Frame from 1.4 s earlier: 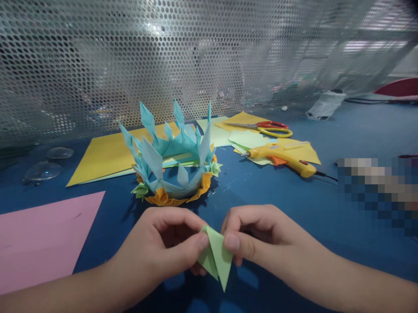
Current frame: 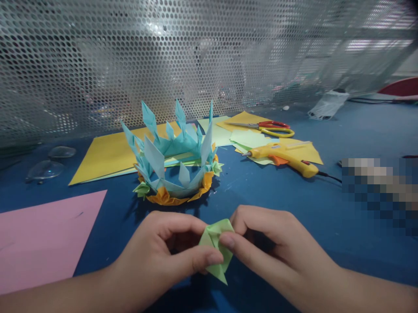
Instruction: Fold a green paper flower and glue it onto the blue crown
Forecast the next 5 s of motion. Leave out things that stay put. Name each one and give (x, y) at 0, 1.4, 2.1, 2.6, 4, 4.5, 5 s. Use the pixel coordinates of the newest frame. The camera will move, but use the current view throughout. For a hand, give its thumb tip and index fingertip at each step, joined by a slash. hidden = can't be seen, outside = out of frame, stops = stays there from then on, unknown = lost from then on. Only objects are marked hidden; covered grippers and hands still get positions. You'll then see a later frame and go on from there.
folded green paper: (217, 248) (222, 239) (213, 230) (212, 232) (205, 242) (208, 237) (215, 223)
left hand: (224, 254)/(222, 254) (231, 267)/(223, 215) (211, 223)/(206, 192) (216, 231)/(208, 195) (209, 247)/(217, 205) (231, 236)/(217, 187) (223, 255)/(213, 210)
right hand: (220, 232)/(246, 260) (244, 245)/(236, 260) (235, 227)/(227, 247) (234, 228)/(225, 249) (207, 254)/(224, 265) (207, 256)/(227, 271) (217, 238)/(229, 253)

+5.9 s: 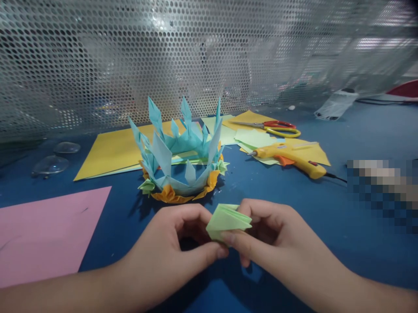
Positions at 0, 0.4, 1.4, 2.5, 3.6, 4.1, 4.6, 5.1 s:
folded green paper: (227, 222) (228, 226) (220, 233) (222, 239) (220, 240) (218, 238) stops
left hand: (229, 249)/(228, 247) (216, 235)/(212, 254) (220, 220)/(219, 216) (228, 254)/(226, 231) (215, 244)/(208, 242) (217, 244)/(224, 255) (230, 250)/(239, 243) (217, 222)/(221, 233)
right hand: (214, 237)/(235, 244) (228, 231)/(225, 211) (222, 237)/(208, 224) (229, 243)/(215, 226) (224, 255)/(212, 232) (220, 240)/(222, 251) (225, 237)/(236, 252) (220, 239)/(217, 248)

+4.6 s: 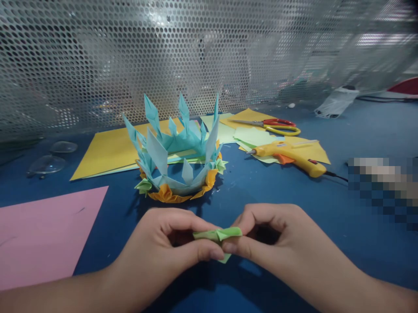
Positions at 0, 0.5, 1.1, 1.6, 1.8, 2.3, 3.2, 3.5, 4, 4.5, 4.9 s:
folded green paper: (219, 237) (217, 237) (218, 239) (221, 242) (222, 248) (221, 226) (212, 224) (209, 228) (208, 232) (208, 231) (209, 235)
left hand: (227, 251)/(236, 244) (215, 222)/(218, 234) (219, 244)/(217, 249) (226, 257)/(223, 258) (224, 251)/(227, 256) (219, 220)/(214, 203) (218, 223)/(218, 198) (217, 238)/(221, 198) (225, 250)/(224, 208) (224, 263)/(218, 235) (222, 247)/(203, 245)
right hand: (222, 238)/(233, 252) (217, 240)/(214, 250) (221, 235)/(227, 259) (227, 237)/(242, 259) (230, 240)/(236, 259) (241, 239)/(241, 267) (229, 228)/(219, 221) (228, 225)/(216, 228) (226, 234)/(219, 251) (211, 263)/(230, 227) (217, 255)/(235, 252)

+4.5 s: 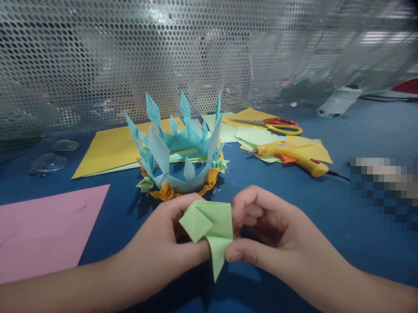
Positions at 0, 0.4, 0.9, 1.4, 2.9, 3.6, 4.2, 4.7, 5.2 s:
folded green paper: (210, 230) (212, 233) (209, 232) (218, 219) (221, 229) (216, 221) (216, 224) (218, 223) (218, 230)
left hand: (227, 261)/(220, 233) (224, 246)/(205, 243) (223, 255)/(209, 249) (220, 212)/(232, 228) (222, 228)/(215, 251) (216, 217)/(213, 196) (222, 224)/(222, 215) (223, 218)/(225, 208) (220, 232)/(223, 229)
right hand: (213, 261)/(232, 225) (219, 253)/(238, 250) (216, 268)/(238, 252) (216, 241)/(241, 237) (220, 233)/(228, 241) (221, 242)/(234, 237) (227, 231)/(232, 232) (227, 234)/(232, 234) (231, 230)/(232, 240)

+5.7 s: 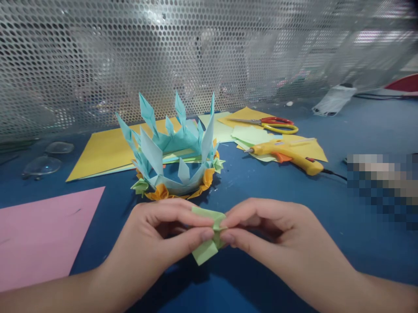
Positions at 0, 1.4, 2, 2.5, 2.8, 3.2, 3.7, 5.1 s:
folded green paper: (210, 232) (212, 250) (214, 226) (208, 219) (206, 218) (203, 216) (205, 220) (211, 221)
left hand: (213, 233)/(220, 229) (211, 250)/(212, 278) (213, 227)/(206, 219) (219, 211)/(205, 209) (214, 206)/(205, 199) (219, 232)/(207, 198) (217, 223)/(214, 195) (220, 236)/(210, 200)
right hand: (215, 231)/(219, 237) (222, 243)/(218, 264) (221, 243)/(232, 234) (236, 227)/(228, 240) (230, 231)/(221, 245) (224, 222)/(212, 221) (211, 231)/(215, 231) (222, 236)/(227, 208)

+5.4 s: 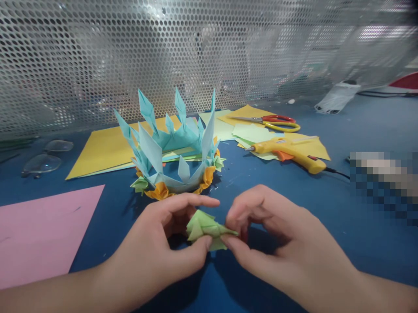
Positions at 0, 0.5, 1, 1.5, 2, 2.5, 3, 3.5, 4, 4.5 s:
folded green paper: (208, 230) (211, 237) (214, 244) (216, 239) (220, 232) (211, 226) (208, 240) (213, 245) (211, 243) (211, 242)
left hand: (214, 237)/(219, 207) (218, 242)/(218, 205) (226, 239)/(223, 199) (218, 243)/(218, 199) (222, 275)/(220, 203) (217, 223)/(212, 195) (221, 229)/(213, 224) (221, 239)/(216, 233) (232, 220)/(218, 211) (216, 236)/(209, 236)
right hand: (233, 236)/(235, 231) (221, 234)/(220, 241) (229, 234)/(222, 254) (212, 246)/(221, 255) (243, 230)/(234, 251) (235, 229)/(227, 233) (227, 237)/(220, 248) (227, 232)/(223, 231) (220, 230)/(207, 231) (222, 228)/(203, 220)

